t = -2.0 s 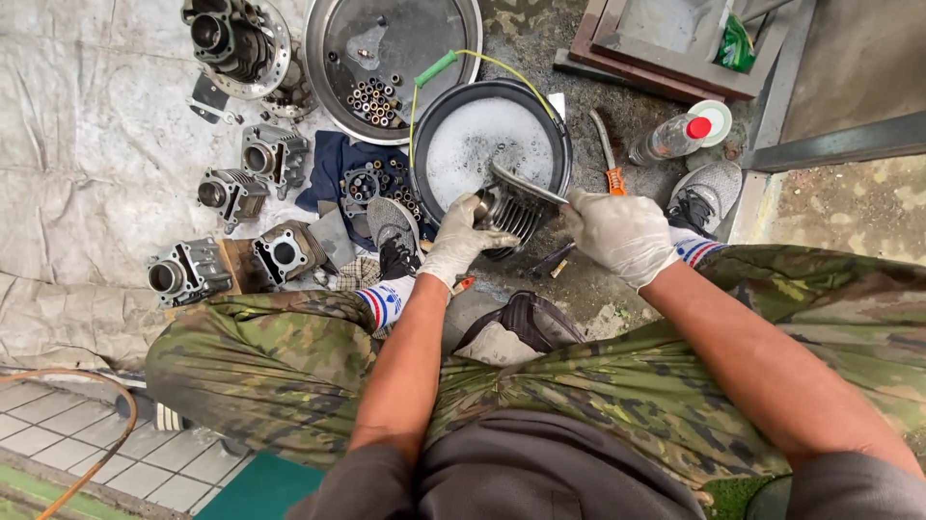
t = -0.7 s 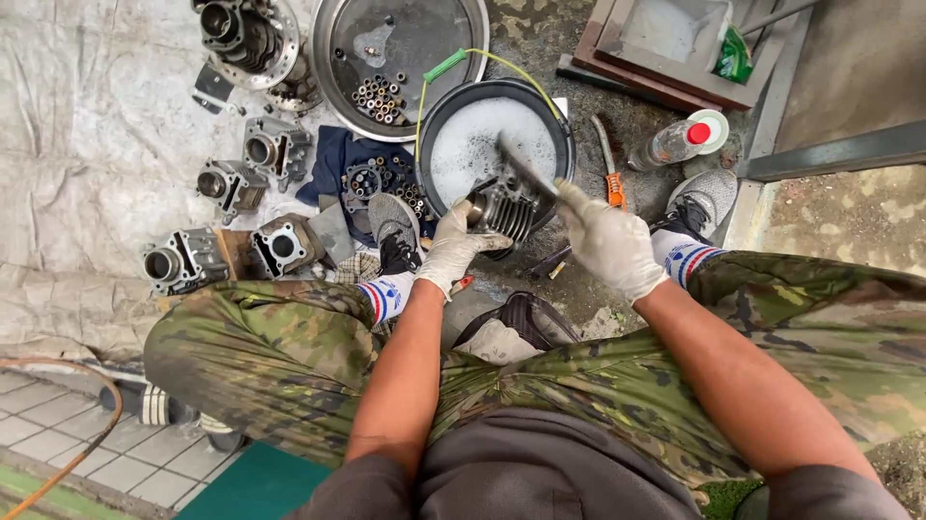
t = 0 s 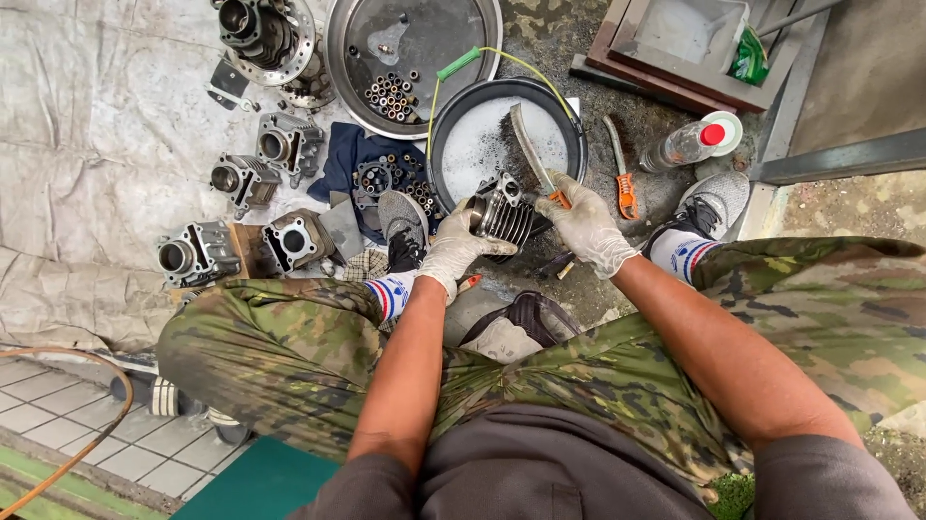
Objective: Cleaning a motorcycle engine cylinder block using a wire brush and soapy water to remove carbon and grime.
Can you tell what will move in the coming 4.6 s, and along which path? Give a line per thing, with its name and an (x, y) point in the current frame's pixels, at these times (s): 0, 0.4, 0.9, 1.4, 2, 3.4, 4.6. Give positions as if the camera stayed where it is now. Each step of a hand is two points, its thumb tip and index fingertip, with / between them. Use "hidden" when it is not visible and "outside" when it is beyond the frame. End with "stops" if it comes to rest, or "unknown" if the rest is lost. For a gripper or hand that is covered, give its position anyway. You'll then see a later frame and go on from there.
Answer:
orange-handled wire brush: (540, 169) (538, 198) (543, 198) (553, 200) (545, 214) (535, 218) (537, 189)
left hand: (485, 216)/(476, 205) (509, 231)/(498, 216) (509, 213)/(500, 205) (514, 248)/(494, 221) (502, 217)/(490, 219) (524, 219)/(504, 231) (497, 216)/(489, 216)
right hand: (548, 192)/(553, 168) (562, 246)/(546, 212) (581, 225)/(559, 189) (576, 231)/(568, 199) (567, 256)/(556, 218) (542, 279)/(543, 230) (552, 225)/(555, 185)

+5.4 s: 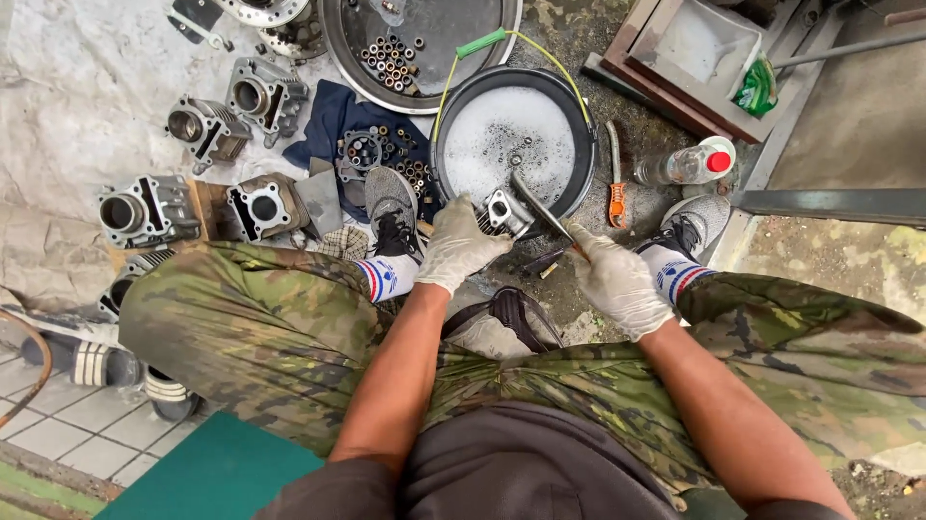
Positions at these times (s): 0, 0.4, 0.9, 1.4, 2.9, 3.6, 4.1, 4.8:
orange-handled wire brush: (551, 221) (573, 211) (551, 221) (537, 202) (527, 194) (547, 189) (531, 201) (540, 224)
left hand: (514, 245)/(467, 199) (512, 236)/(485, 186) (513, 234)/(484, 178) (524, 250)/(474, 205) (534, 216)/(492, 184) (428, 176)/(456, 181) (490, 212)/(462, 191) (510, 216)/(476, 187)
right hand: (575, 260)/(570, 232) (597, 259)/(591, 217) (579, 269)/(564, 227) (540, 258)/(543, 207) (541, 244)/(542, 206) (557, 231)/(558, 199) (543, 237)/(543, 208) (556, 278)/(554, 235)

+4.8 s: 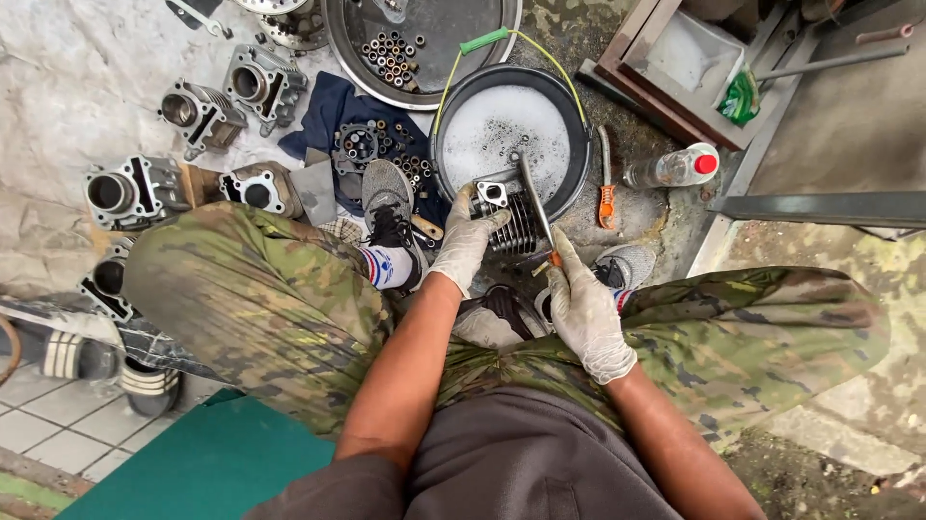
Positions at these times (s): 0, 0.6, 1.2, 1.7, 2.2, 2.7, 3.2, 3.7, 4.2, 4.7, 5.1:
finned engine cylinder block: (506, 218) (512, 204) (510, 201) (502, 202) (498, 200) (506, 201) (493, 198) (497, 201) (501, 199) (494, 202) (500, 191)
orange-handled wire brush: (541, 217) (528, 188) (549, 216) (517, 177) (524, 215) (531, 197) (509, 154) (527, 210) (535, 217) (520, 188) (477, 293)
left hand: (509, 211)/(476, 183) (505, 199)/(481, 184) (506, 180)/(479, 171) (516, 208)/(477, 171) (510, 204)/(472, 172) (518, 210)/(480, 169) (522, 204)/(480, 167) (505, 209)/(464, 174) (514, 214)/(462, 171) (514, 217)/(477, 172) (519, 202)/(472, 165)
right hand: (555, 269)/(554, 227) (544, 235)/(539, 192) (565, 263)/(564, 229) (532, 222)/(527, 188) (537, 277)/(536, 237) (540, 242)/(536, 205) (518, 201)/(517, 162) (538, 261)/(531, 215) (553, 269)/(548, 234) (527, 219)/(523, 190) (518, 189)/(525, 11)

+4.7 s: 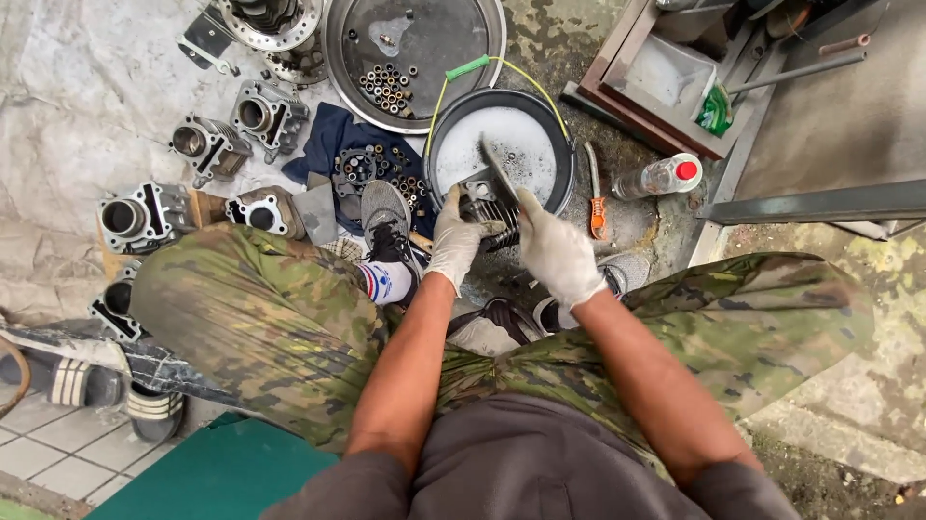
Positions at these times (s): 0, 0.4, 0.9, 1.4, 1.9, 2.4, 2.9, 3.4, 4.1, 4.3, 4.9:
finned engine cylinder block: (489, 211) (495, 201) (480, 210) (474, 218) (484, 213) (487, 203) (495, 228) (511, 249) (519, 247) (524, 243) (531, 240)
orange-handled wire brush: (511, 192) (447, 229) (524, 241) (518, 212) (529, 205) (506, 176) (531, 223) (557, 231) (540, 234) (548, 203) (557, 201)
left hand: (509, 225)/(472, 184) (513, 211)/(468, 178) (491, 218)/(451, 189) (473, 222)/(444, 194) (496, 220)/(447, 184) (495, 205)/(454, 181) (488, 237)/(457, 198) (527, 244)/(500, 217) (540, 236)/(509, 213) (536, 225)/(510, 210) (545, 230)/(517, 205)
right hand: (518, 221)/(514, 194) (471, 126)/(483, 1) (631, 232)/(630, 179) (531, 246)/(530, 225) (552, 257)/(552, 226) (517, 214)/(515, 181) (546, 263)/(548, 241) (572, 282)/(576, 254) (552, 279)/(564, 267) (554, 265)/(555, 228) (554, 241)/(553, 210)

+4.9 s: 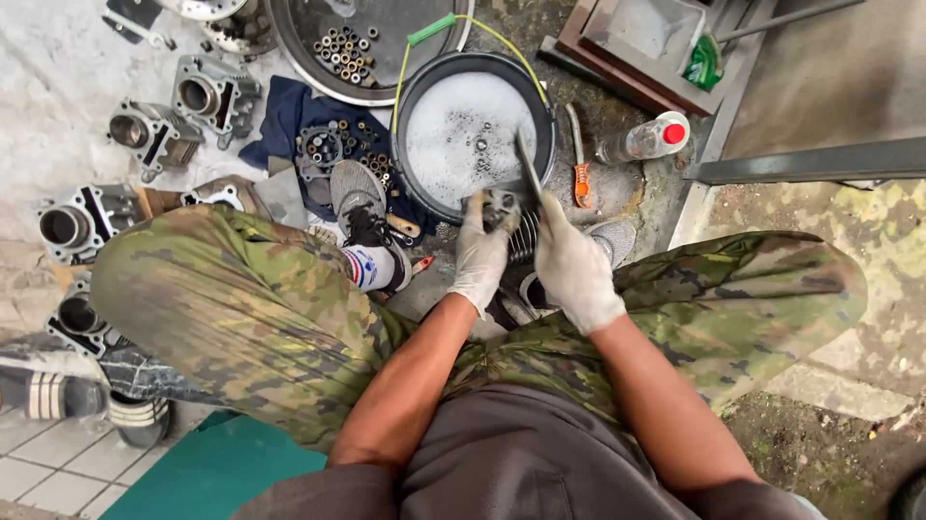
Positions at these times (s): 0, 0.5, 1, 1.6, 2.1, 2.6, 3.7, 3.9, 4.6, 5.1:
orange-handled wire brush: (535, 185) (530, 164) (542, 179) (533, 215) (529, 158) (528, 169) (523, 194) (542, 166) (542, 163) (538, 193)
left hand: (525, 213)/(494, 187) (506, 199)/(475, 182) (522, 214)/(487, 181) (509, 198)/(481, 174) (507, 205)/(481, 177) (506, 199)/(473, 178) (507, 192)/(473, 179) (521, 215)/(491, 194) (515, 203)/(482, 183) (504, 198)/(476, 181)
right hand: (535, 229)/(532, 195) (529, 201)/(530, 168) (546, 232)/(543, 189) (542, 263)/(541, 227) (530, 192)/(526, 159) (534, 208)/(531, 178) (533, 247)/(533, 207) (536, 206)/(538, 178) (538, 206)/(542, 173) (541, 237)/(537, 208)

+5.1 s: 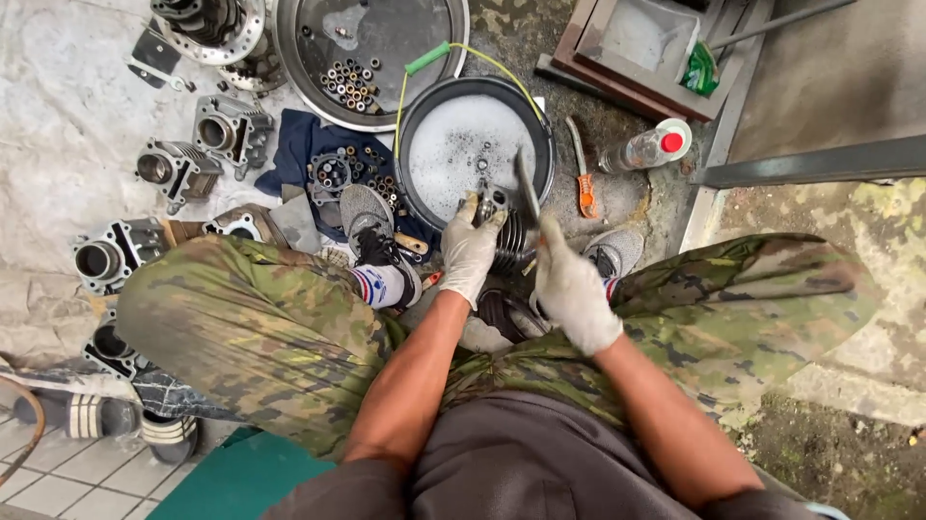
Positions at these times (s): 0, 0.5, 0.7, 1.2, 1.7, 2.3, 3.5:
orange-handled wire brush: (534, 207) (513, 192) (529, 171) (521, 199) (522, 191) stops
right hand: (538, 249)/(534, 221) (522, 241)/(520, 204) (529, 212)/(536, 181) (528, 246)/(525, 206) (521, 233)/(516, 203) (515, 227)/(515, 190) (521, 230)/(529, 190)

